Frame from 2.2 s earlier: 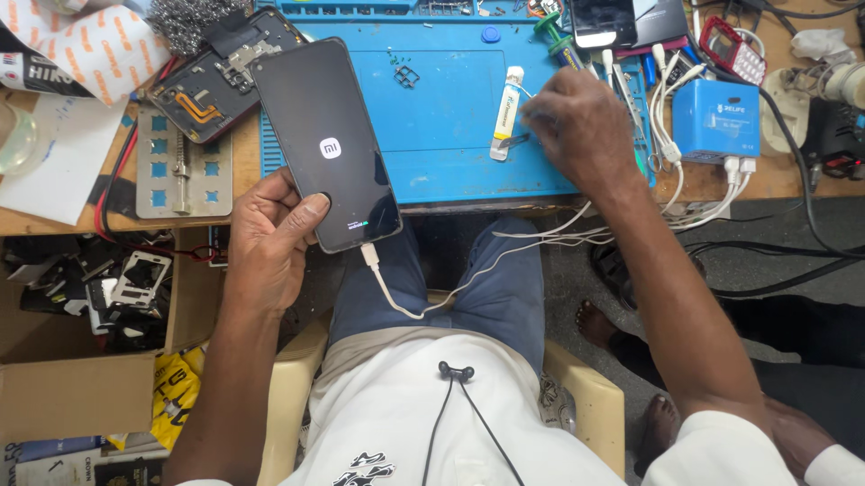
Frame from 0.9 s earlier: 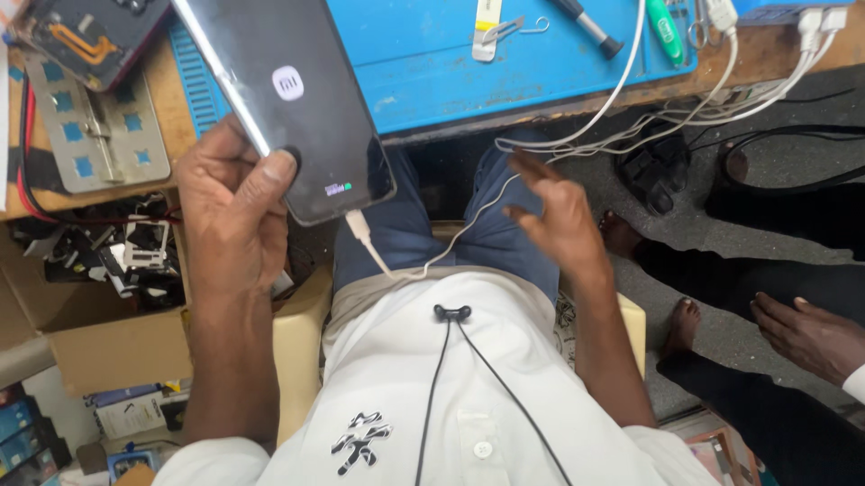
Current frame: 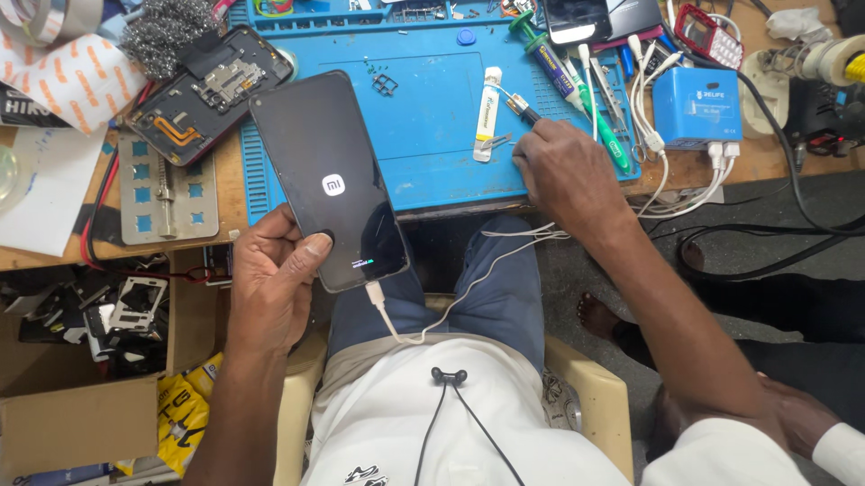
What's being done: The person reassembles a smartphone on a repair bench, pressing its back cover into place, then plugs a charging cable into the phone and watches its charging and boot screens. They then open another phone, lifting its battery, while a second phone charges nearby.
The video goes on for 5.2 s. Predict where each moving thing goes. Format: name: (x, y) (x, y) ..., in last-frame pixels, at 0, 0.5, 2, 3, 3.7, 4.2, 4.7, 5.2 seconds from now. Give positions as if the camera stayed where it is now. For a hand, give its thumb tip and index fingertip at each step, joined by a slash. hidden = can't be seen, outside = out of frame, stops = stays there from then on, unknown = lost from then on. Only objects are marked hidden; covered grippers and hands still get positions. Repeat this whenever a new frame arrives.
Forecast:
smartphone with Mi boot logo: (331, 184) (326, 182) (338, 192) (321, 202) (301, 201) (313, 207) (320, 200) (382, 167)
white charging cable: (457, 302) (460, 293) (471, 289) (457, 299) (458, 293) (467, 291) (469, 290) (452, 293)
slim white and yellow blade case: (487, 113) (487, 113) (487, 113) (487, 113) (487, 113) (515, 69) (508, 54) (511, 59)
left hand: (322, 241)/(329, 205) (320, 241)/(325, 209) (327, 249)/(333, 211) (312, 259)/(320, 227) (293, 257)/(301, 223) (306, 258)/(311, 222) (310, 253)/(317, 217) (363, 218)/(368, 208)
right hand: (519, 162)/(525, 157) (523, 320)/(529, 320) (478, 174)/(475, 147) (473, 11)/outside (541, 126)/(543, 109) (525, 99)/(533, 91) (520, 113)/(518, 101) (539, 114)/(534, 100)

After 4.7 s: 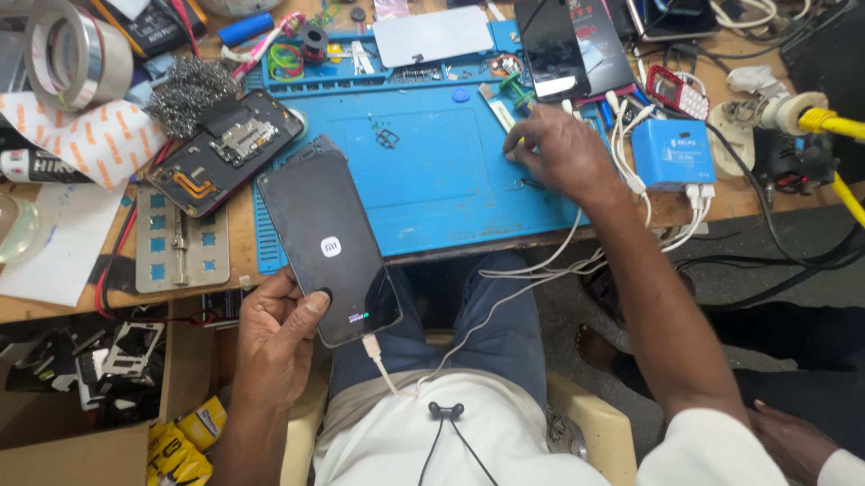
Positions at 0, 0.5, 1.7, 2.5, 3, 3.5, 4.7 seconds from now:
smartphone with Mi boot logo: (330, 247) (385, 217) (325, 242) (333, 243) (309, 243) (416, 195) (654, 242)
black smartphone with exposed battery: (550, 47) (550, 47) (550, 47) (550, 47) (550, 47) (550, 47) (584, 60)
white charging cable: (473, 331) (460, 332) (471, 330) (465, 329) (456, 328) (461, 326) (503, 370)
left hand: (319, 298)/(326, 262) (371, 263)/(374, 253) (317, 292)/(322, 262) (324, 292)/(332, 264) (309, 290)/(316, 271) (405, 238)/(413, 220) (627, 88)/outside
right hand: (513, 161)/(511, 150) (530, 162)/(525, 149) (528, 150)/(533, 148) (472, 100)/(477, 91) (393, 145)/(402, 129) (459, 239)/(446, 214) (657, 297)/(660, 266)

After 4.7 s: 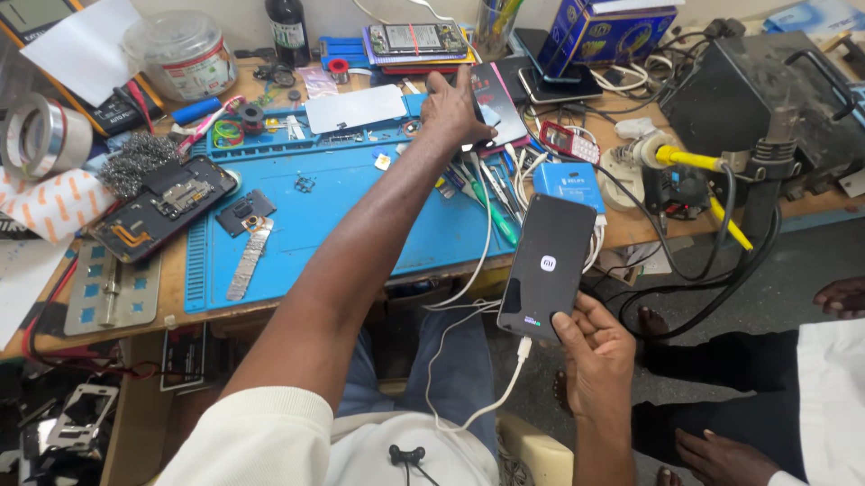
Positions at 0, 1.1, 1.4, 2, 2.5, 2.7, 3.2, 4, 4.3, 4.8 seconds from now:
smartphone with Mi boot logo: (547, 266) (387, 223) (384, 225) (359, 225) stops
black smartphone with exposed battery: (473, 119) (248, 241) (278, 256) (299, 267) (304, 266) (304, 268) (306, 266) (320, 242) (319, 244) (303, 251)
white charging cable: (432, 405) (408, 392) (409, 394) (377, 392) stops
white charging cable: (470, 281) (247, 399) (240, 370) (241, 384) (240, 386) (241, 387) (244, 385) (257, 393) (257, 400) (256, 392)
left hand: (508, 138)/(463, 39) (236, 235)/(231, 202) (257, 235)/(257, 209) (285, 249)/(273, 221) (293, 252)/(290, 233) (295, 252)/(291, 231) (298, 250)/(294, 230) (233, 219)/(290, 203) (235, 224)/(304, 202) (293, 229)/(293, 215)
right hand: (559, 318)/(563, 289) (414, 249)/(412, 231) (411, 250)/(414, 232) (336, 256)/(332, 253) (332, 269)/(329, 262) (331, 269)/(328, 262) (333, 268)/(330, 261) (349, 283)/(344, 262) (352, 284)/(346, 262) (339, 296)/(335, 270)

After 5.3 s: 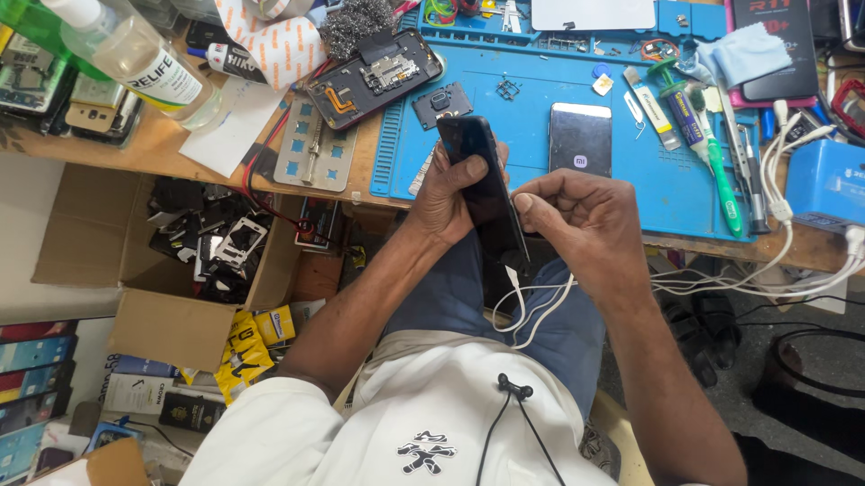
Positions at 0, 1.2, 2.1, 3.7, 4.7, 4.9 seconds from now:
black smartphone with exposed battery: (485, 192) (494, 190) (502, 167) (535, 193) (515, 188) (513, 194)
white charging cable: (495, 320) (482, 320) (485, 320) (500, 340) (499, 327) (500, 329)
left hand: (480, 165)/(484, 148) (504, 163)/(502, 149) (489, 108)/(511, 112) (476, 174)/(563, 160) (521, 151)/(520, 127) (515, 157)/(514, 138)
right hand: (522, 200)/(518, 197) (534, 197)/(532, 195) (526, 223)/(525, 195) (675, 64)/(688, 44) (552, 222)/(554, 201) (554, 198)/(547, 193)

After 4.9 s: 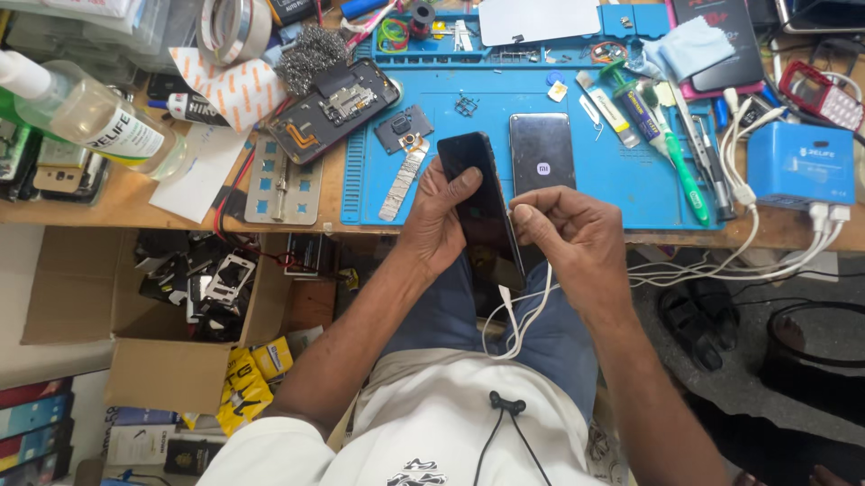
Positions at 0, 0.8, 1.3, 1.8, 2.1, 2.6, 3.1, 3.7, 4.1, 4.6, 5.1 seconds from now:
white charging cable: (484, 344) (476, 337) (476, 337) (484, 334) (487, 333) (493, 331) (490, 332) (501, 320) (464, 321) stops
left hand: (477, 173)/(476, 154) (484, 180)/(480, 149) (483, 184)/(476, 153) (494, 168)/(493, 135) (522, 154)/(522, 137) (457, 172)/(455, 173) (451, 181)/(450, 168) (495, 187)/(487, 156) (500, 187)/(495, 162) stops
right hand: (520, 209)/(514, 204) (512, 215)/(509, 212) (512, 221)/(508, 216) (508, 228)/(504, 223) (516, 213)/(514, 225) (498, 219)/(496, 215) (497, 224)/(495, 219) (511, 227)/(507, 219) (522, 229)/(519, 223) stops

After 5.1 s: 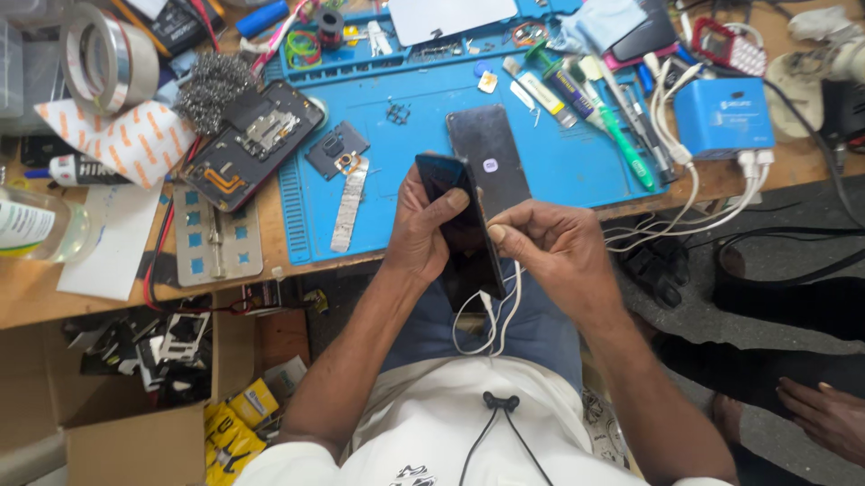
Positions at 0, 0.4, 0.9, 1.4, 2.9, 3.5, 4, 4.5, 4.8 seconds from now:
black smartphone with exposed battery: (461, 224) (463, 213) (449, 186) (411, 134) (338, 165) (357, 166) (371, 164) (409, 197) (435, 215)
white charging cable: (456, 337) (455, 344) (485, 349) (459, 310) (429, 317) (427, 326) (427, 319) (436, 339) (460, 362)
left hand: (464, 196)/(448, 168) (458, 176)/(451, 148) (403, 187)/(484, 173) (358, 134)/(444, 120) (348, 155)/(384, 168) (364, 150)/(421, 119) (373, 137)/(441, 116) (405, 190)/(468, 183) (415, 205)/(462, 209)
right hand: (497, 237)/(491, 229) (507, 223)/(494, 212) (485, 244)/(472, 224) (593, 128)/(592, 117) (594, 134)/(591, 124) (403, 293)/(390, 208) (377, 254)/(381, 166) (447, 185)/(449, 148) (468, 202)/(466, 200)

